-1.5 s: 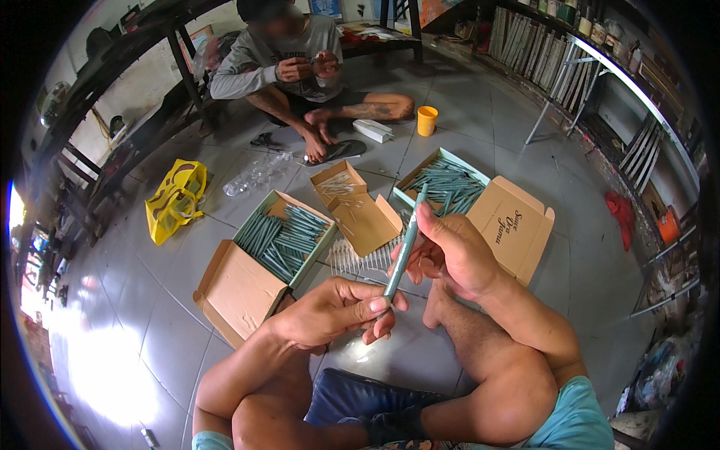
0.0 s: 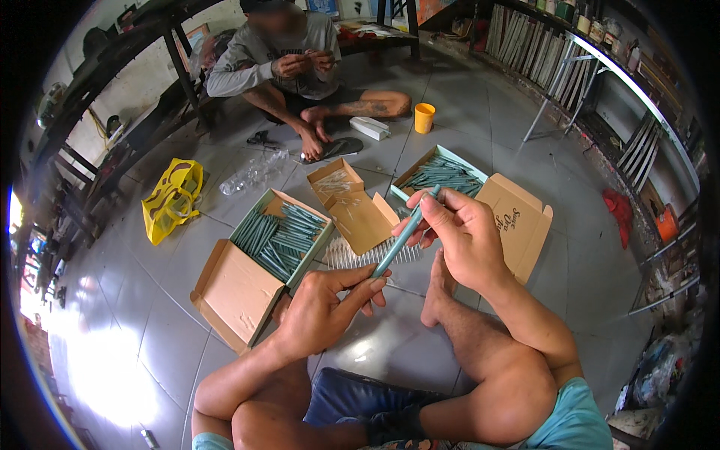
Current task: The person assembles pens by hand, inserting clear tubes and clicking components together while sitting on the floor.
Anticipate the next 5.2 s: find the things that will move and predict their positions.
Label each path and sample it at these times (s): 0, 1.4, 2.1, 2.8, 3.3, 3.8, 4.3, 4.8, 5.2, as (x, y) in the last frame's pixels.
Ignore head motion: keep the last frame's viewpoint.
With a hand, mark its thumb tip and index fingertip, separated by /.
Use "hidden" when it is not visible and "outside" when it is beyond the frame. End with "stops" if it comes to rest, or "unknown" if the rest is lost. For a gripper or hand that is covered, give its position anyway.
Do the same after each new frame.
teal pen: (405, 234) (388, 207) (386, 214) (385, 209) (396, 210) (385, 203) (395, 197) (385, 207) (406, 211)
left hand: (381, 286)/(386, 280) (383, 270)/(392, 280) (375, 275)/(378, 295) (372, 270)/(379, 293) (377, 268)/(388, 295) (373, 266)/(386, 290) (388, 261)/(395, 283) (387, 273)/(388, 285) (392, 274)/(391, 281)
right hand: (425, 198)/(409, 208) (381, 223)/(385, 237) (379, 257)/(376, 243) (380, 254)/(375, 240) (391, 241)/(385, 240) (383, 251)/(374, 229) (401, 231)/(384, 225) (383, 251)/(375, 236) (399, 224)/(391, 236)

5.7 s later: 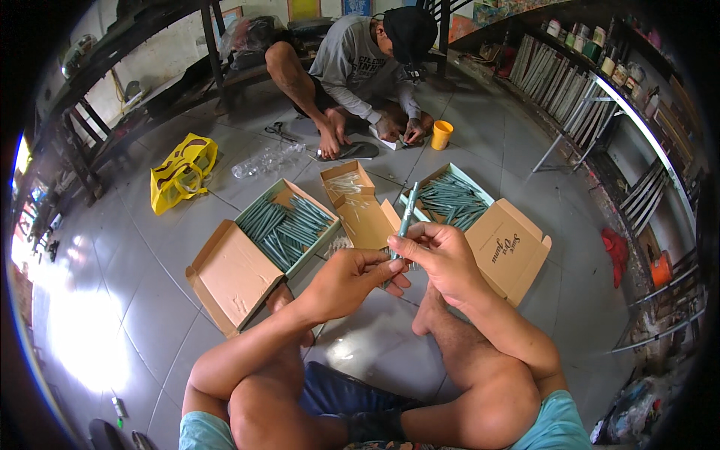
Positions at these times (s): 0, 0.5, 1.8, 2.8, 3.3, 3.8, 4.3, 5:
teal pen: (405, 222) (416, 235) (398, 242) (438, 230) hidden hidden hidden hidden
left hand: (401, 266)/(405, 273) (410, 281)/(407, 289) (394, 283)/(397, 287) (382, 329)/(377, 314) (371, 332)/(373, 322) (366, 348)/(372, 335) (353, 344)/(363, 332) (352, 347)/(365, 333)
right hand: (398, 239)/(397, 246) (420, 219)/(407, 246) (391, 250)/(392, 260) (440, 209)/(439, 223) (407, 253)/(413, 252) (362, 231)/(367, 229) (368, 218)/(370, 221) (369, 211)/(369, 216)

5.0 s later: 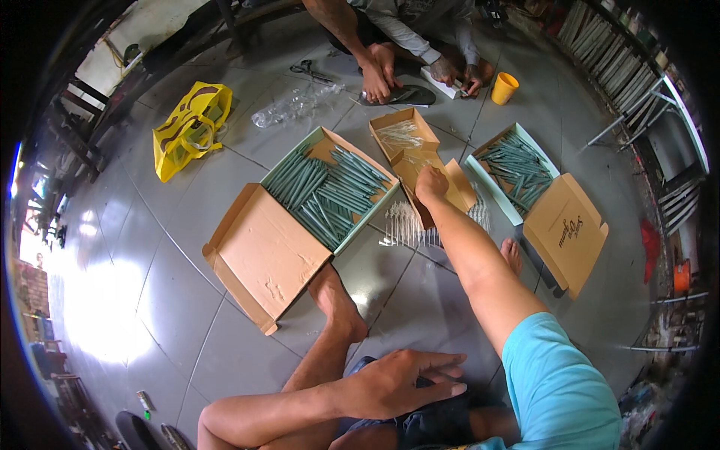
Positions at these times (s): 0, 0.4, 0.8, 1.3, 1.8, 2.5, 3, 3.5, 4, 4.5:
clear plastic pen sleeve: (422, 168) (419, 170) (427, 177) (476, 271) (537, 260) (554, 322) (544, 299) (541, 308) (549, 311) (552, 312)
left hand: (459, 390)/(460, 357) (453, 387)/(455, 355) (436, 286)/(440, 275) (471, 240)/(471, 225) (490, 235)/(484, 231) (554, 309)/(555, 308) (542, 292)/(533, 278) (557, 290)/(542, 275) (560, 288)/(547, 275) (566, 293)/(551, 277)
right hand: (427, 171)/(425, 176) (418, 185)/(424, 181) (431, 191)/(432, 179) (497, 301)/(506, 279) (562, 271)/(569, 246) (580, 299)/(592, 243) (577, 297)/(564, 285) (566, 293)/(549, 287) (576, 304)/(561, 294) (576, 303)/(560, 296)

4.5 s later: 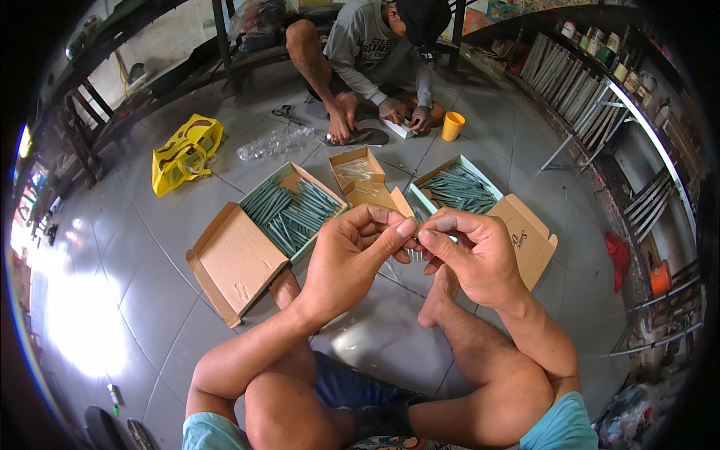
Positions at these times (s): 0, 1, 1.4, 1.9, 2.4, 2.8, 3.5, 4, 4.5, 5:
clear plastic pen sleeve: (407, 246) (415, 239) (417, 240) (416, 240) (416, 240) (416, 239) (414, 240) (413, 239) (421, 241) (417, 244)
right hand: (425, 237)/(415, 236) (429, 233)/(417, 232) (431, 234)/(418, 234) (430, 232)/(417, 232) (430, 233)/(417, 231) (429, 233)/(417, 231) (430, 233)/(415, 230) (430, 228)/(416, 227) (437, 229)/(431, 222) (439, 233)/(428, 226)

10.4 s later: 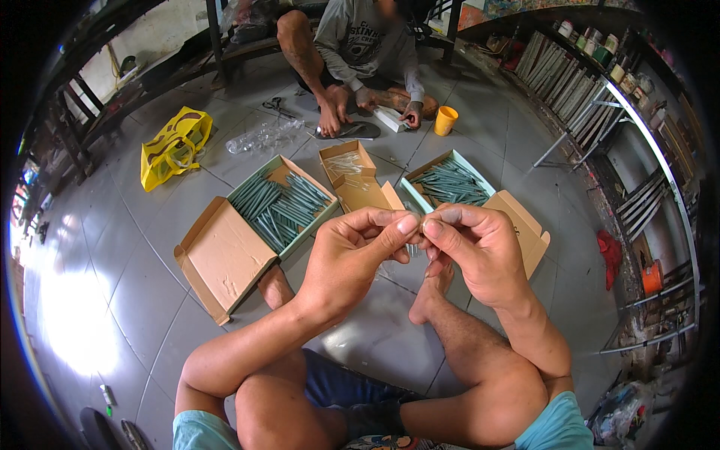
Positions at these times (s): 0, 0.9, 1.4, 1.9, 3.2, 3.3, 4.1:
right hand: (432, 226)/(417, 227) (432, 226)/(417, 229) (432, 225)/(417, 227) (432, 224)/(417, 228) (439, 240)/(433, 229) (439, 239)/(433, 229) (439, 239)/(423, 234)

